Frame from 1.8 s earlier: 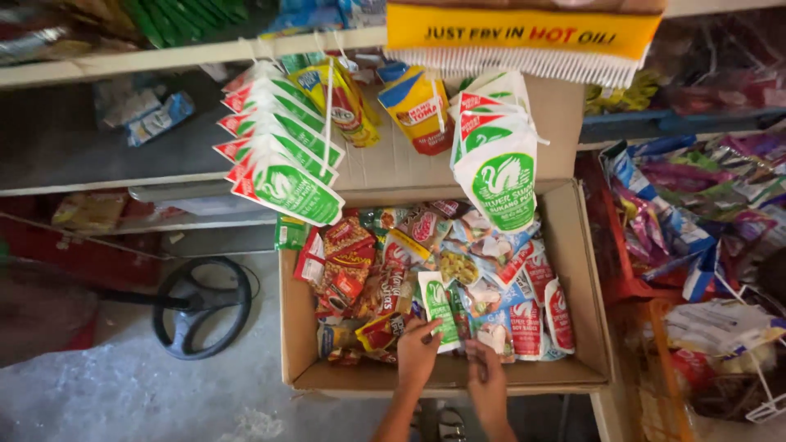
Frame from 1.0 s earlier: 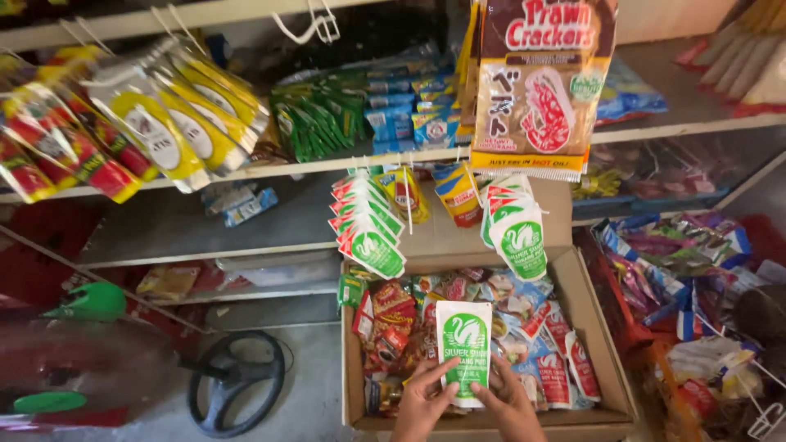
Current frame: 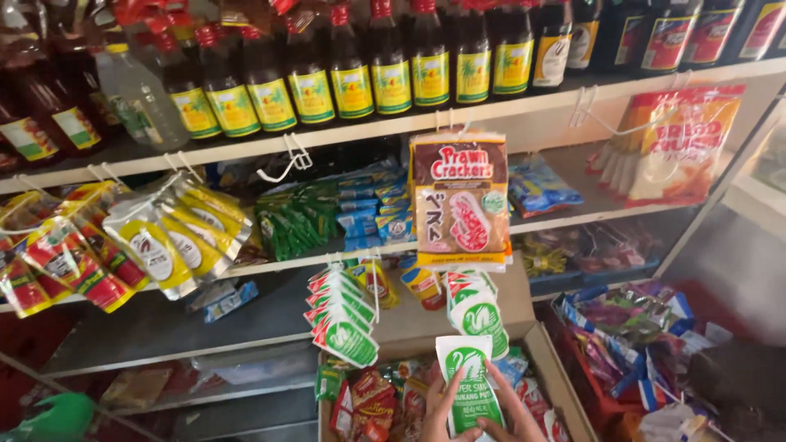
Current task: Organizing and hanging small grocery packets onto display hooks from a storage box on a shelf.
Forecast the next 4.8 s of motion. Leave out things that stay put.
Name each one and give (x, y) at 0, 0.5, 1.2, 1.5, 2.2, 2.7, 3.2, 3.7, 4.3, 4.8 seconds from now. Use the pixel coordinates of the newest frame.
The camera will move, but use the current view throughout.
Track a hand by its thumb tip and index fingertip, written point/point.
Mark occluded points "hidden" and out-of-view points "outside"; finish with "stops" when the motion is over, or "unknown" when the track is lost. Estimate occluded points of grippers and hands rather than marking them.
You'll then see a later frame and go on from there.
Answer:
green and white Silver Swan vinegar pouch: (470, 388) (482, 346) (484, 342) (484, 343) (483, 343) (482, 342) (482, 345) stops
left hand: (484, 430)/(459, 372) (495, 382)/(471, 333) (501, 377)/(473, 327) (503, 375)/(473, 327) (503, 378)/(471, 330) (500, 373)/(468, 329) (500, 376)/(472, 331) (497, 376)/(469, 333) stops
right hand: (476, 422)/(487, 364) (497, 375)/(494, 316) (498, 351)/(498, 297) (498, 341)/(496, 291) (492, 333)/(498, 292) (494, 329)/(494, 289) (503, 300)/(499, 292) (498, 300)/(494, 300) stops

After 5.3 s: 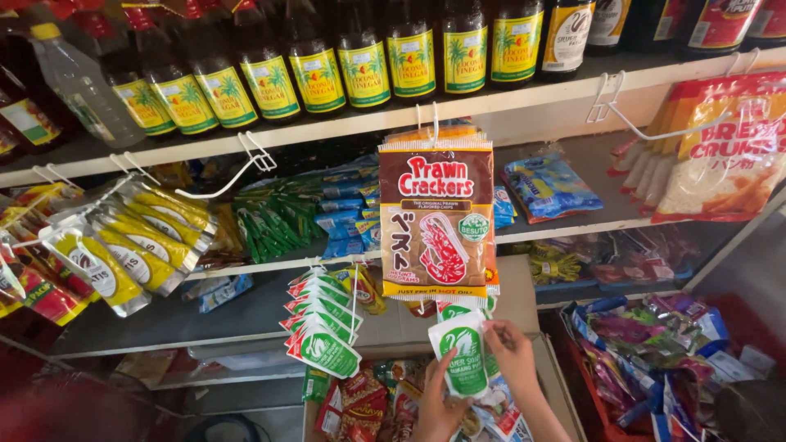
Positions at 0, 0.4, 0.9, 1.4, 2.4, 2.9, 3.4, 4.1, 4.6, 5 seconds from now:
Mama Sita's packet with dark red label: hidden hidden hidden outside outside outside outside (351, 425) (238, 321) (206, 281)
left hand: (472, 401)/(455, 349) outside/(438, 398) outside outside outside outside outside outside/(312, 419) (199, 364)/(146, 313) (160, 323)/(96, 274)
right hand: (487, 330)/(485, 327) (488, 402)/(499, 381) outside outside outside outside outside outside/(364, 407) (217, 339)/(194, 286) (170, 288)/(129, 246)

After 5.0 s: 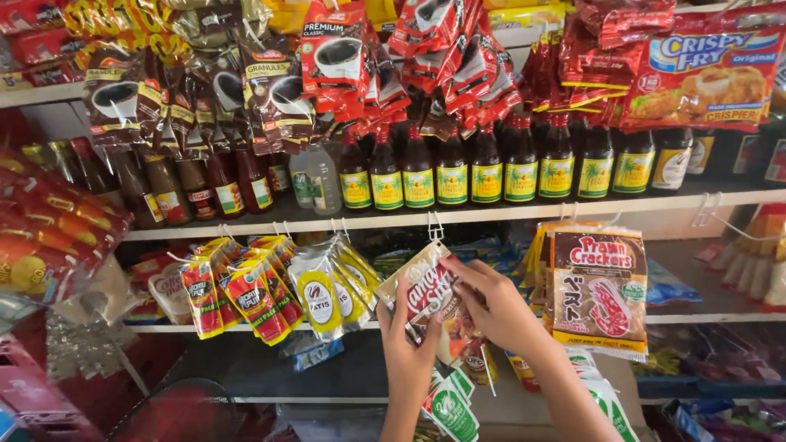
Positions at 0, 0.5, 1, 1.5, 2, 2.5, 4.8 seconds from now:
Mama Sita's packet with dark red label: (431, 302) (430, 305) (430, 290) (435, 277) stops
left hand: (441, 316)/(404, 277) (437, 317)/(405, 281) (437, 328)/(403, 289) (483, 422)/(475, 383) outside outside unknown
right hand: (458, 290)/(442, 258) (454, 292)/(438, 261) (459, 310)/(446, 278) (492, 411)/(482, 381) outside outside unknown

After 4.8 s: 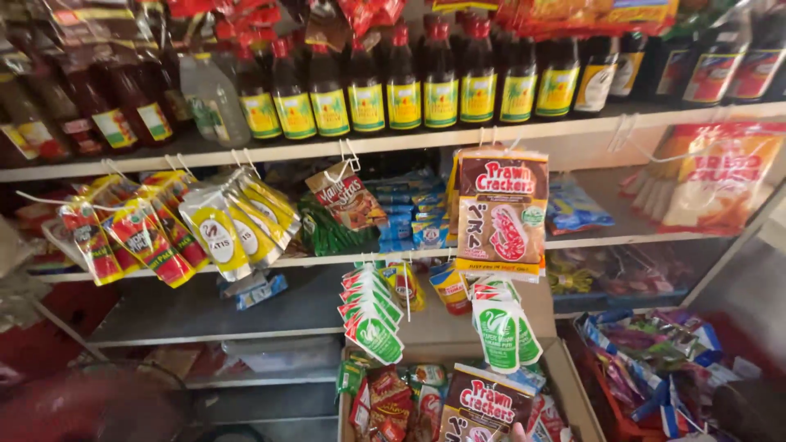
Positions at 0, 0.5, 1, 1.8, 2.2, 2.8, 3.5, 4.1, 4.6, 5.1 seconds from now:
Prawn Crackers bag: hidden (469, 400) (489, 331) (531, 201) (530, 197) (521, 213) stops
Mama Sita's Palabok packet with orange label: (425, 405) (425, 405) (425, 405) (425, 405) (425, 405) (425, 405) (425, 405) (425, 405) (425, 405) (431, 424)

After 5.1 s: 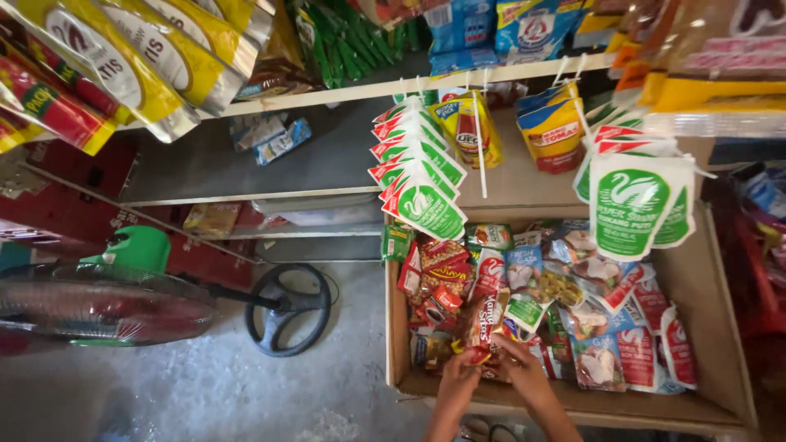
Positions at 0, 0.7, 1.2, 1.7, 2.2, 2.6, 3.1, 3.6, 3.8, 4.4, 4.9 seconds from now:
Mama Sita's Palabok packet with orange label: (488, 322) (568, 410) (519, 369) (442, 207) (381, 54) (387, 41) (389, 30) outside stops
left hand: (479, 366)/(472, 348) (526, 357)/(522, 339) (489, 345)/(482, 321) (439, 286)/(339, 200) (320, 157)/(245, 31) (300, 130)/(222, 5) (299, 120)/(231, 2) (392, 155)/(371, 103) (440, 210)/(439, 176) (517, 354)/(517, 332) (518, 409)/(517, 395)
right hand: (499, 352)/(493, 334) (585, 374)/(590, 340) (549, 343)/(551, 330) (507, 240)/(534, 192) (439, 109)/(444, 38) (431, 86)/(435, 12) (417, 82)/(419, 6) (431, 164)/(434, 93) (449, 217)/(444, 167) (535, 380)/(523, 346) (531, 419)/(520, 389)

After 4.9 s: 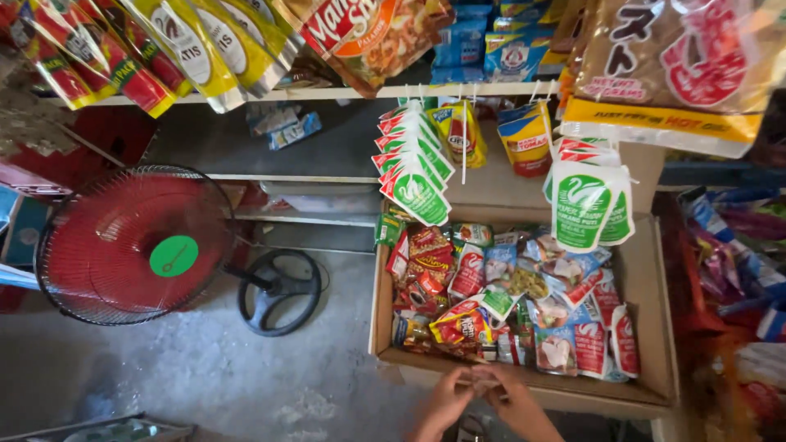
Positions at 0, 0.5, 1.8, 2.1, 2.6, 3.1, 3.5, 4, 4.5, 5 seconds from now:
Mama Sita's Kare-Kare packet with green label: hidden hidden (472, 338) (473, 331) (419, 219) (349, 54) (350, 26) (350, 29) (372, 34) outside
left hand: (475, 386)/(476, 374) (456, 374)/(463, 361) (460, 321)/(462, 310) (452, 311)/(445, 275) (392, 262)/(382, 222) (296, 113)/(297, 58) (287, 72)/(295, 29) (292, 71)/(302, 37) (334, 83)/(341, 66) (424, 185)/(424, 169)
right hand: (485, 392)/(478, 366) (484, 384)/(472, 359) (510, 349)/(534, 316) (513, 332)/(521, 313) (475, 230)/(490, 194) (412, 64)/(415, 23) (411, 28)/outside (413, 27)/outside (413, 77)/(421, 31) (430, 192)/(420, 172)

